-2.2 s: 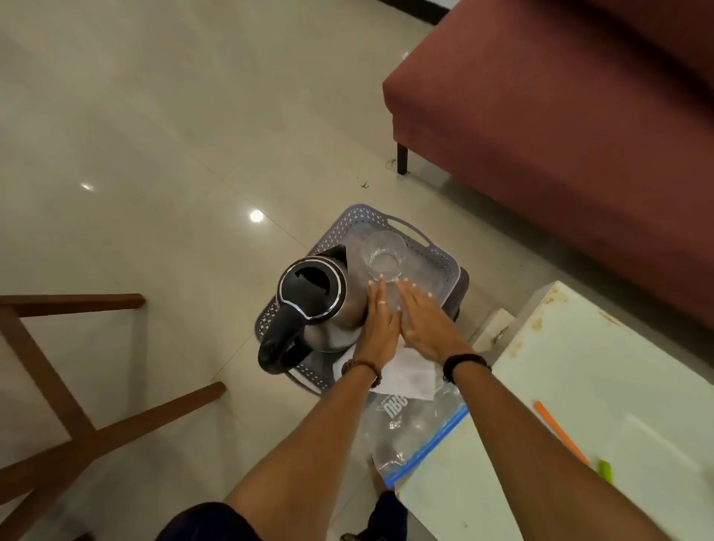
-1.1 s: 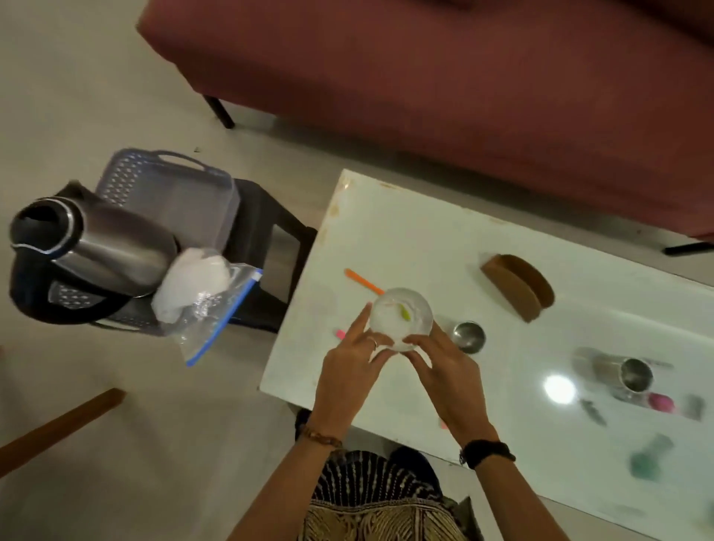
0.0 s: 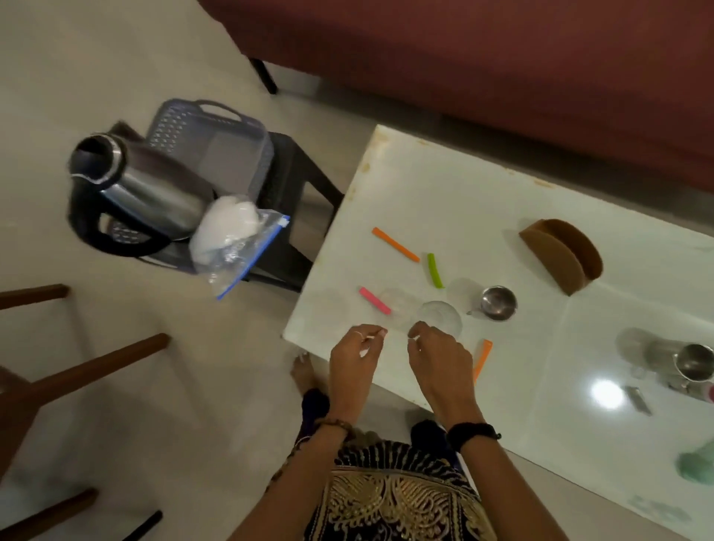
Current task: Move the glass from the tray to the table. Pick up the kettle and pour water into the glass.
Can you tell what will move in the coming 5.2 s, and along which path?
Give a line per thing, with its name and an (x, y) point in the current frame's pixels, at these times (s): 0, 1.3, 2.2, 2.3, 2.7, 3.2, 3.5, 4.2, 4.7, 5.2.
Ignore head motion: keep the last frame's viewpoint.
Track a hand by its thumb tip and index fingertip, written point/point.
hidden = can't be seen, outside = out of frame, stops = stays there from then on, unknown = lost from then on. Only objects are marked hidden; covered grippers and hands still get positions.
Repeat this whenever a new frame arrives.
steel kettle with black handle: (139, 192) (99, 167) (505, 425) (510, 429) (495, 403) (493, 396) (493, 401) (496, 410) stops
left hand: (380, 332)/(385, 330) (95, 226)/(69, 204) (411, 369)/(401, 315) (424, 365)/(407, 305) (440, 347)/(424, 302) stops
right hand: (416, 336)/(413, 332) (35, 192)/(46, 185) (529, 487)/(535, 490) (530, 475)/(535, 481) (506, 417)/(527, 436) (498, 401)/(519, 422) (496, 405)/(512, 419) (491, 406)/(507, 418) (491, 400)/(504, 412) (490, 406)/(504, 412)

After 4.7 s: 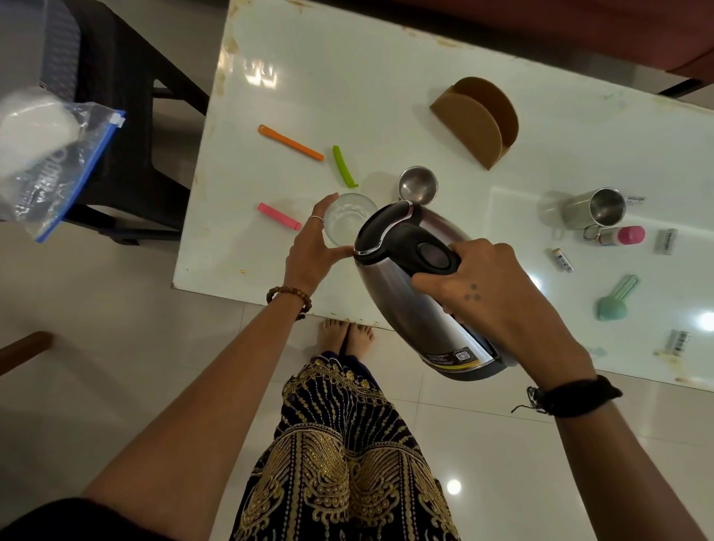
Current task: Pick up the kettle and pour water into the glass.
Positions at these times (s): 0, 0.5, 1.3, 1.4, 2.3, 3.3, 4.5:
steel kettle with black handle: (430, 288) (429, 288) (420, 293) stops
right hand: (418, 272)/(436, 284) (415, 272)/(435, 283) (400, 275)/(423, 287) (401, 276)/(422, 284) (395, 276)/(418, 282) (391, 270)/(412, 280) (393, 262)/(412, 270)

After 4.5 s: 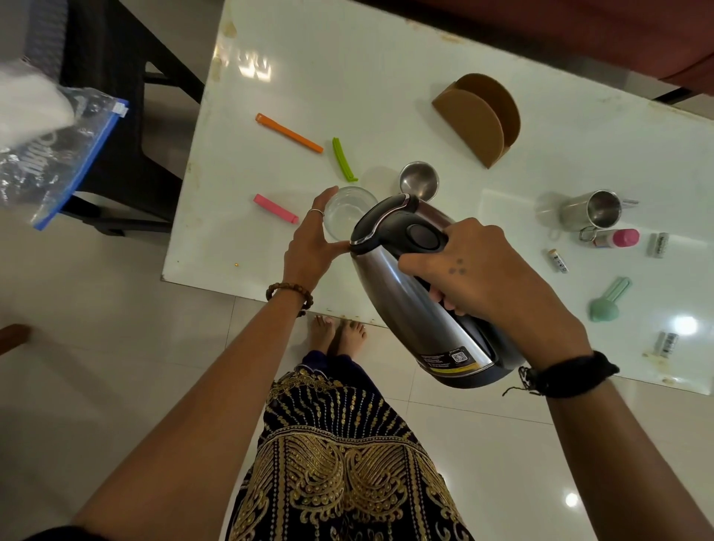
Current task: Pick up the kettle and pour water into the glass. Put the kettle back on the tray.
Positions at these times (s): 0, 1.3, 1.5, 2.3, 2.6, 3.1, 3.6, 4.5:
clear drinking glass: (349, 212) (351, 212) (351, 213) hidden hidden hidden hidden (306, 185)
steel kettle with black handle: (430, 288) (427, 287) (426, 288) (193, 205) outside outside outside outside
left hand: (360, 240)/(336, 190) (362, 240)/(336, 190) (363, 239)/(336, 189) (11, 188)/(19, 178) outside outside outside (285, 223)/(273, 181)
right hand: (400, 255)/(421, 265) (400, 259)/(423, 272) (402, 263)/(426, 281) outside/(60, 219) outside outside outside (328, 199)/(314, 178)

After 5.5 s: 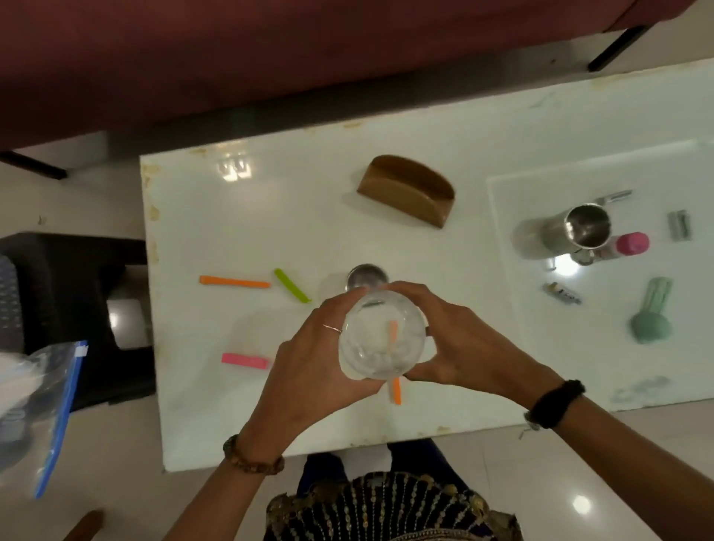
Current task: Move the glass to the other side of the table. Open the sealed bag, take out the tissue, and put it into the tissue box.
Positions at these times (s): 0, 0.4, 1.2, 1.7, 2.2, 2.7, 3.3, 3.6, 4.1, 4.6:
clear drinking glass: (383, 334) (540, 183) (545, 147) (534, 154) stops
clear zip bag with blue seal: (33, 415) (33, 415) (33, 415) (33, 415) (33, 415) (33, 415) outside (211, 322) (283, 349) (261, 336)
white paper tissue: (16, 385) (16, 385) (16, 385) (16, 385) (16, 385) (16, 385) outside (201, 304) (276, 353) (259, 332)
left hand: (394, 378)/(374, 284) (541, 231)/(531, 142) (548, 180)/(545, 113) (529, 175)/(515, 119) (197, 337)/(196, 329) (61, 485)/(21, 427) outside (183, 440)/(151, 359) (241, 295)/(236, 293) (191, 274)/(190, 277)
right hand: (387, 373)/(378, 282) (526, 227)/(549, 139) (545, 184)/(554, 120) (562, 180)/(553, 134) (205, 328)/(176, 314) (107, 409)/(10, 403) (24, 318)/(67, 270) (165, 295)/(156, 247) (247, 326)/(241, 324) (290, 325)/(307, 328)

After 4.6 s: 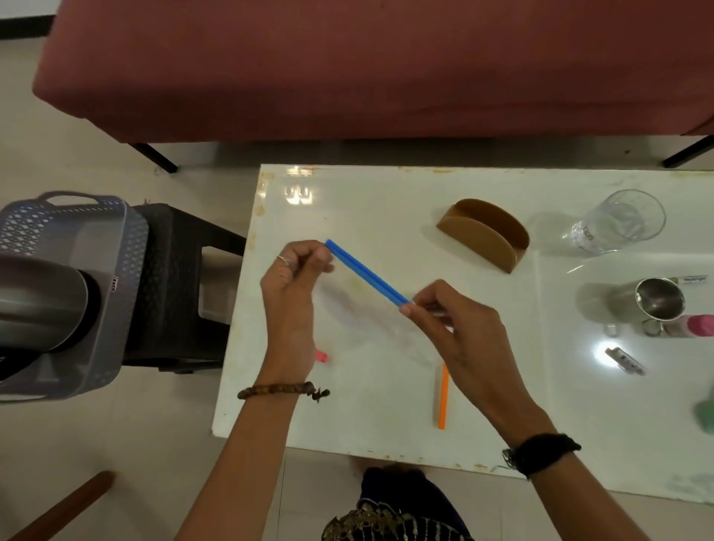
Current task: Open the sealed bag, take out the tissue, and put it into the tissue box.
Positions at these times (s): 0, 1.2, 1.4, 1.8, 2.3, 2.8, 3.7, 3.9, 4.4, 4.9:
clear zip bag with blue seal: (368, 312) (392, 321) (392, 320) (387, 316) (405, 296) (393, 307) (336, 337) (343, 339) (313, 336) (313, 336)
white paper tissue: (359, 312) hidden hidden hidden (366, 289) (372, 295) (416, 298) (413, 275) (364, 334) (356, 330)
left hand: (326, 251)/(332, 250) (382, 306)/(383, 309) (382, 310)/(384, 311) (380, 314)/(386, 316) (330, 309)/(365, 306) (327, 310)/(328, 296) (287, 339)/(265, 333) (311, 318)/(290, 306) (329, 296)/(366, 280) (352, 298)/(373, 282)
right hand: (403, 305)/(411, 313) (394, 318)/(380, 316) (403, 309)/(387, 313) (398, 320)/(385, 302) (431, 292)/(408, 292) (402, 309)/(411, 303) (433, 303)/(433, 303) (418, 302)/(430, 304) (418, 377)/(390, 339) (357, 344)/(366, 289)

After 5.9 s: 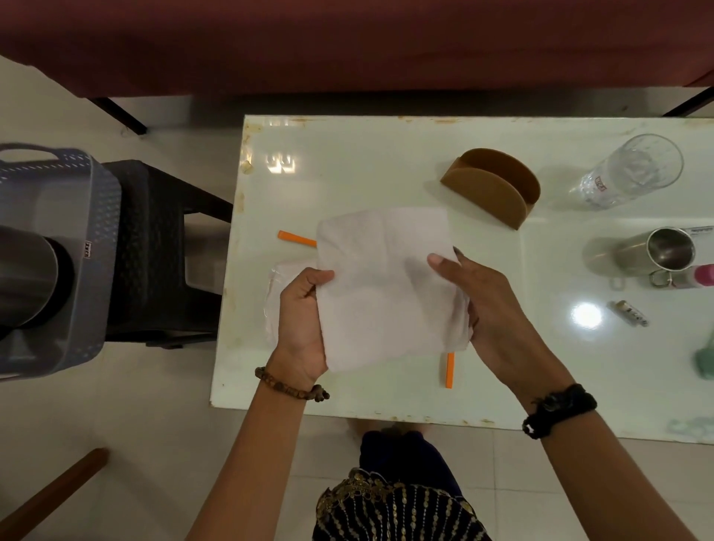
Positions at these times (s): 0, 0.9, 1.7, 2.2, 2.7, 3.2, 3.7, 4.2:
white paper tissue: (390, 286) (388, 285) (410, 276) (455, 272) (500, 203) (513, 166) (503, 173) (512, 175)
left hand: (334, 276)/(362, 263) (329, 243)/(384, 237) (406, 259)/(434, 231) (430, 245)/(434, 235) (463, 175)/(451, 164) (497, 141)/(480, 138) (494, 147)/(476, 121) (506, 176)/(494, 168)
right hand: (432, 265)/(414, 257) (442, 325)/(402, 288) (433, 329)/(399, 297) (501, 285)/(492, 275) (546, 213)/(566, 203) (557, 191)/(572, 180) (537, 207)/(552, 199) (559, 169)/(543, 156)

